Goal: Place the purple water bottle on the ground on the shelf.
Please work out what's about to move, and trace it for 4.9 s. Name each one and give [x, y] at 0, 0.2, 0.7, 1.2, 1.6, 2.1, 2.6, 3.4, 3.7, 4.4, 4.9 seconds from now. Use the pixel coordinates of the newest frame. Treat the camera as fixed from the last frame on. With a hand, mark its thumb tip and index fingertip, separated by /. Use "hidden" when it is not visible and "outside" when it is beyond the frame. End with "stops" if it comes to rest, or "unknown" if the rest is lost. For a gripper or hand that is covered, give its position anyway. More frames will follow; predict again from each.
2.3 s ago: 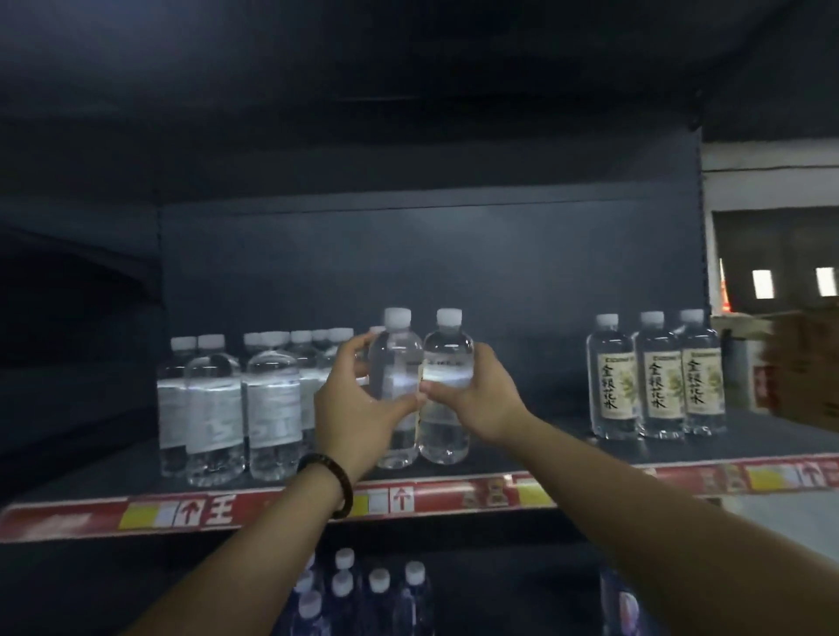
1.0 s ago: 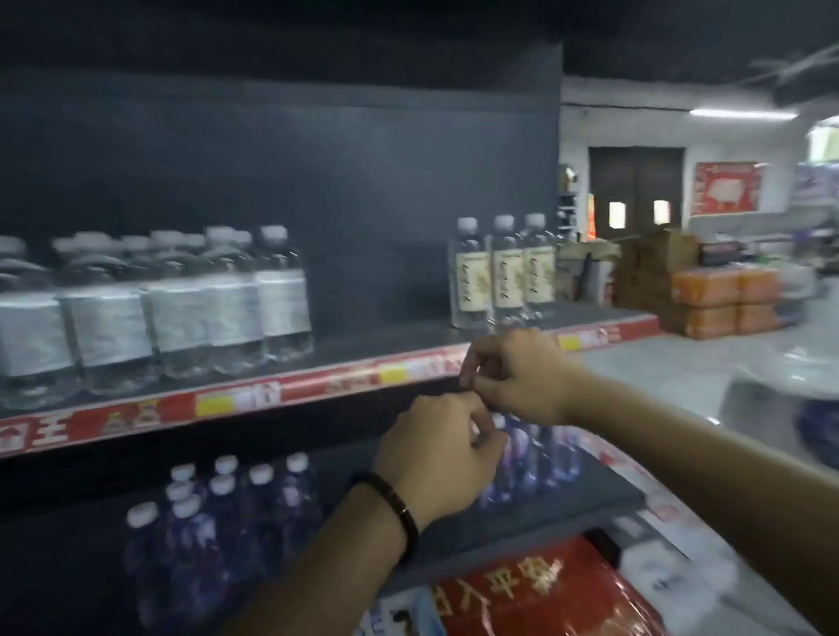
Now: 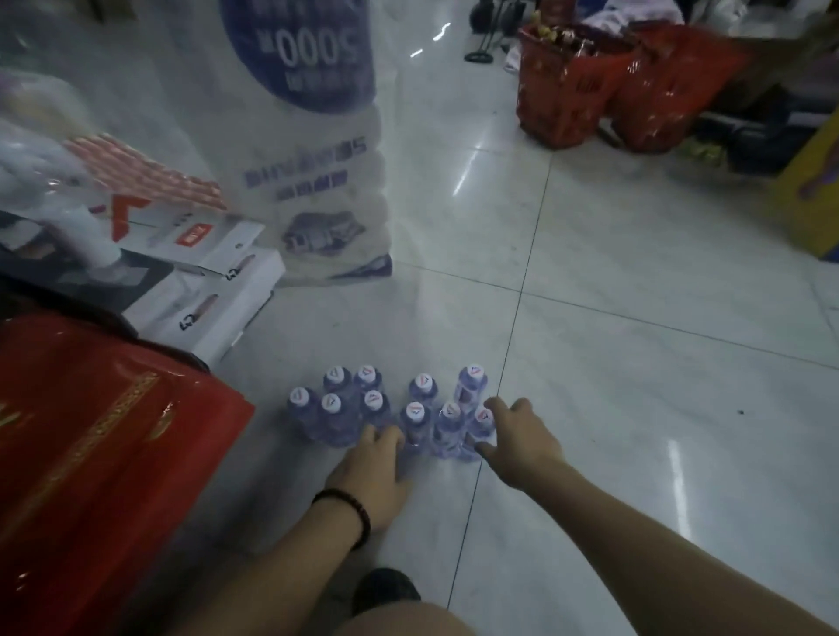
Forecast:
purple water bottle: [447, 431] [447, 431] [447, 431] [314, 454] hidden hidden hidden hidden hidden hidden hidden
purple water bottle: [477, 434] [468, 439] [436, 457] [375, 492] outside hidden hidden hidden hidden hidden hidden
left hand: [411, 480]/[403, 447] [414, 434]/[408, 403] [424, 443]/[418, 427] [375, 483]/[353, 415] unknown
right hand: [474, 443]/[488, 409] [450, 430]/[459, 397] [444, 429]/[462, 415] [291, 417]/[331, 396] unknown

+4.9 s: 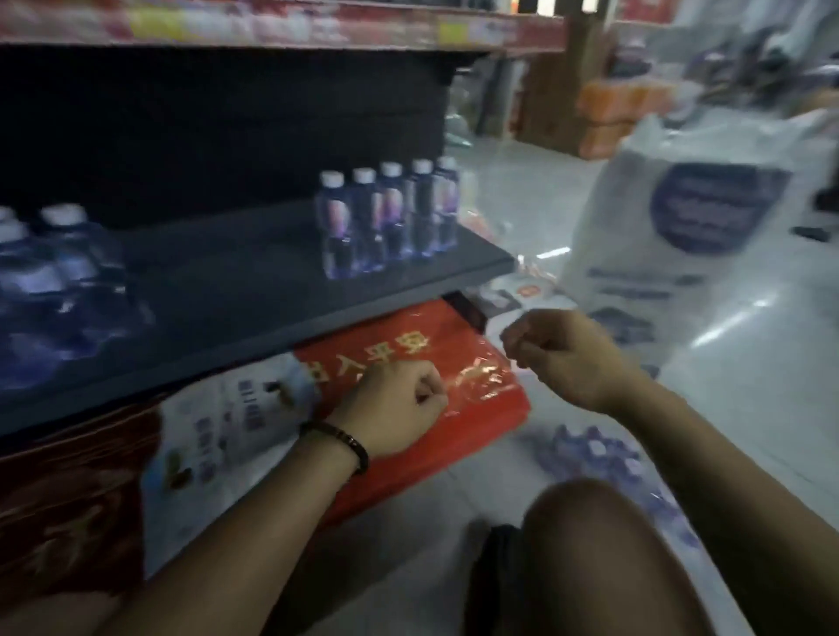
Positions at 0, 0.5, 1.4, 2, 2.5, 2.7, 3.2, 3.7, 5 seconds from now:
purple water bottle: [629, 484] [629, 484] [625, 509] [561, 428] [283, 342] [135, 322] [46, 295] [50, 302] hidden
purple water bottle: [660, 512] [660, 512] [652, 523] [603, 436] [340, 328] [201, 303] [106, 281] [103, 283] hidden
left hand: [444, 399]/[442, 398] [608, 492]/[603, 475] [637, 526]/[631, 494] [570, 384]/[564, 386] [306, 315]/[269, 297] [150, 298]/[116, 266] [67, 287]/outside [93, 328]/[39, 333] [518, 407]/[509, 408]
right hand: [507, 349]/[505, 354] [685, 525]/[700, 520] [630, 530]/[651, 523] [581, 432]/[583, 401] [331, 342]/[319, 298] [195, 318]/[200, 279] [92, 299]/[97, 262] [124, 316]/[122, 250] [600, 354]/[594, 354]

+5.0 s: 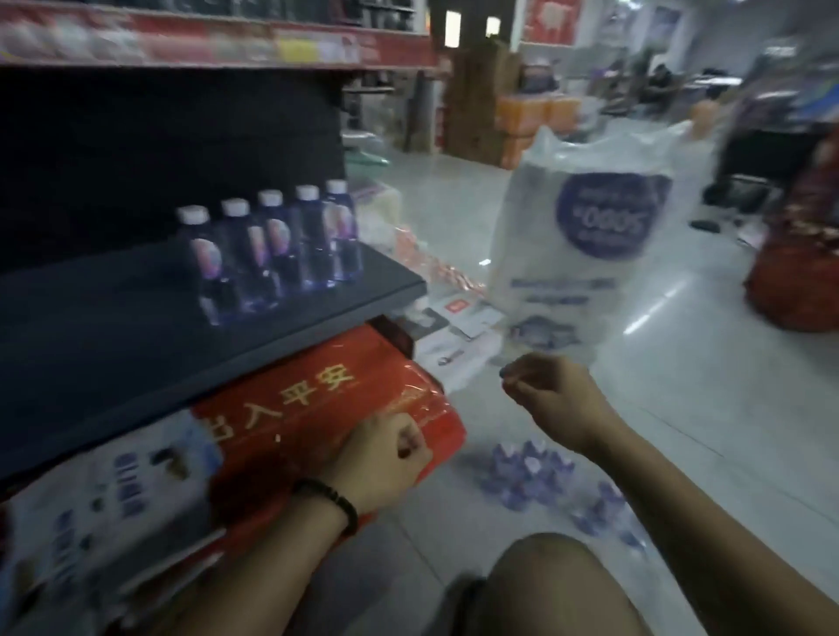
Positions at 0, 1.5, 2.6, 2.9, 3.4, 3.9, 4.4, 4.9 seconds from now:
purple water bottle: [501, 472] [483, 470] outside outside outside outside outside outside
purple water bottle: hidden [518, 482] outside outside outside outside stops
left hand: [426, 451]/[417, 454] [497, 462]/[487, 445] outside outside outside outside [9, 405]/outside [437, 464]/[439, 460]
right hand: [505, 383]/[501, 383] [501, 487]/[518, 472] outside outside outside outside [11, 379]/[5, 352] [539, 403]/[534, 403]

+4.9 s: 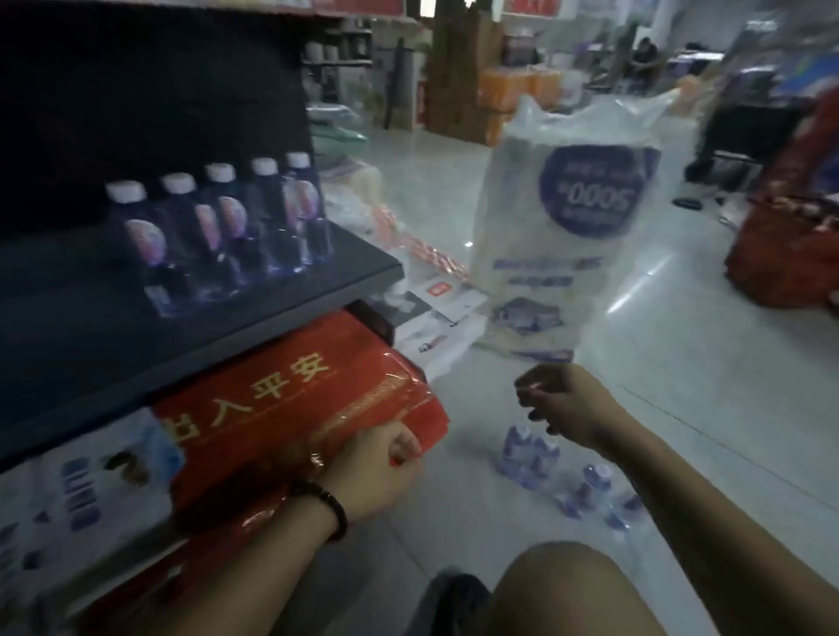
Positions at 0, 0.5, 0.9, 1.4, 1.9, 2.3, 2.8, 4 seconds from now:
purple water bottle: [516, 450] [516, 450] [519, 446] [498, 467] [390, 408] [57, 358] outside outside
purple water bottle: [541, 460] [541, 460] [543, 461] [526, 477] [430, 416] [138, 360] outside outside
left hand: [414, 463]/[416, 458] [517, 480]/[500, 453] [529, 459]/[524, 446] [511, 478]/[504, 456] [417, 402]/[391, 374] [63, 351]/[35, 315] outside outside
right hand: [523, 394]/[517, 394] [540, 485]/[561, 476] [536, 471]/[552, 463] [513, 491]/[528, 477] [430, 424]/[428, 393] [97, 385]/[104, 333] outside outside

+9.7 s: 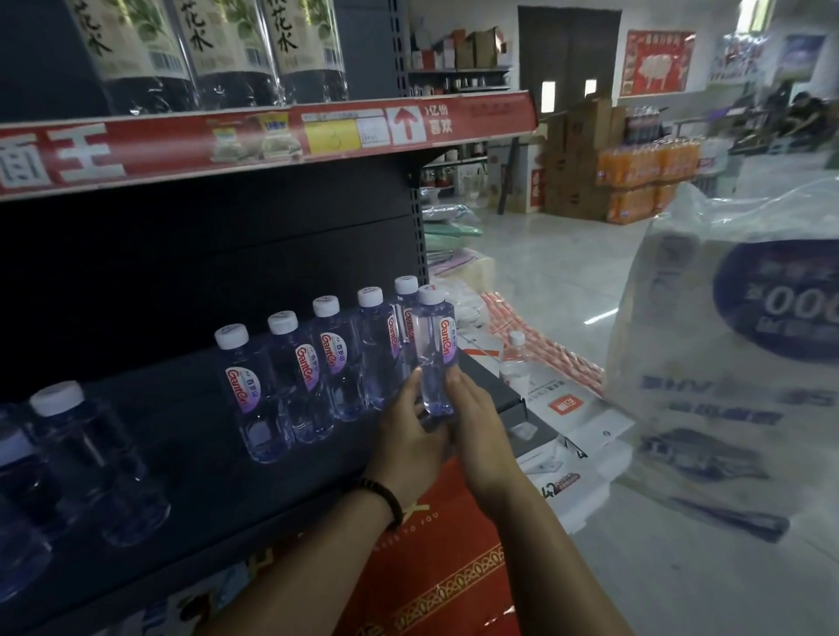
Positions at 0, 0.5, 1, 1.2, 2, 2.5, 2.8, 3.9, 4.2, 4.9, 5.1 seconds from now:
purple water bottle: outside outside outside outside outside outside outside outside outside [145, 455] [208, 444]
purple water bottle: [98, 464] [98, 464] [98, 464] [98, 462] [236, 436] [367, 382] [393, 365] stops
left hand: [456, 417]/[451, 370] [365, 448]/[355, 417] [100, 499]/[92, 507] [87, 509]/[93, 461] [230, 481]/[211, 460] [364, 435]/[354, 402] [402, 414]/[383, 387] outside outside [111, 511]/[99, 504] [175, 487]/[159, 468]
right hand: [447, 365]/[422, 362] [415, 408]/[417, 398] [157, 520]/[146, 506] [121, 521]/[117, 482] [254, 488]/[241, 446] [351, 441]/[377, 386] [382, 418]/[384, 376] [14, 570]/outside outside [125, 504]/[82, 480] [165, 488]/[159, 446]

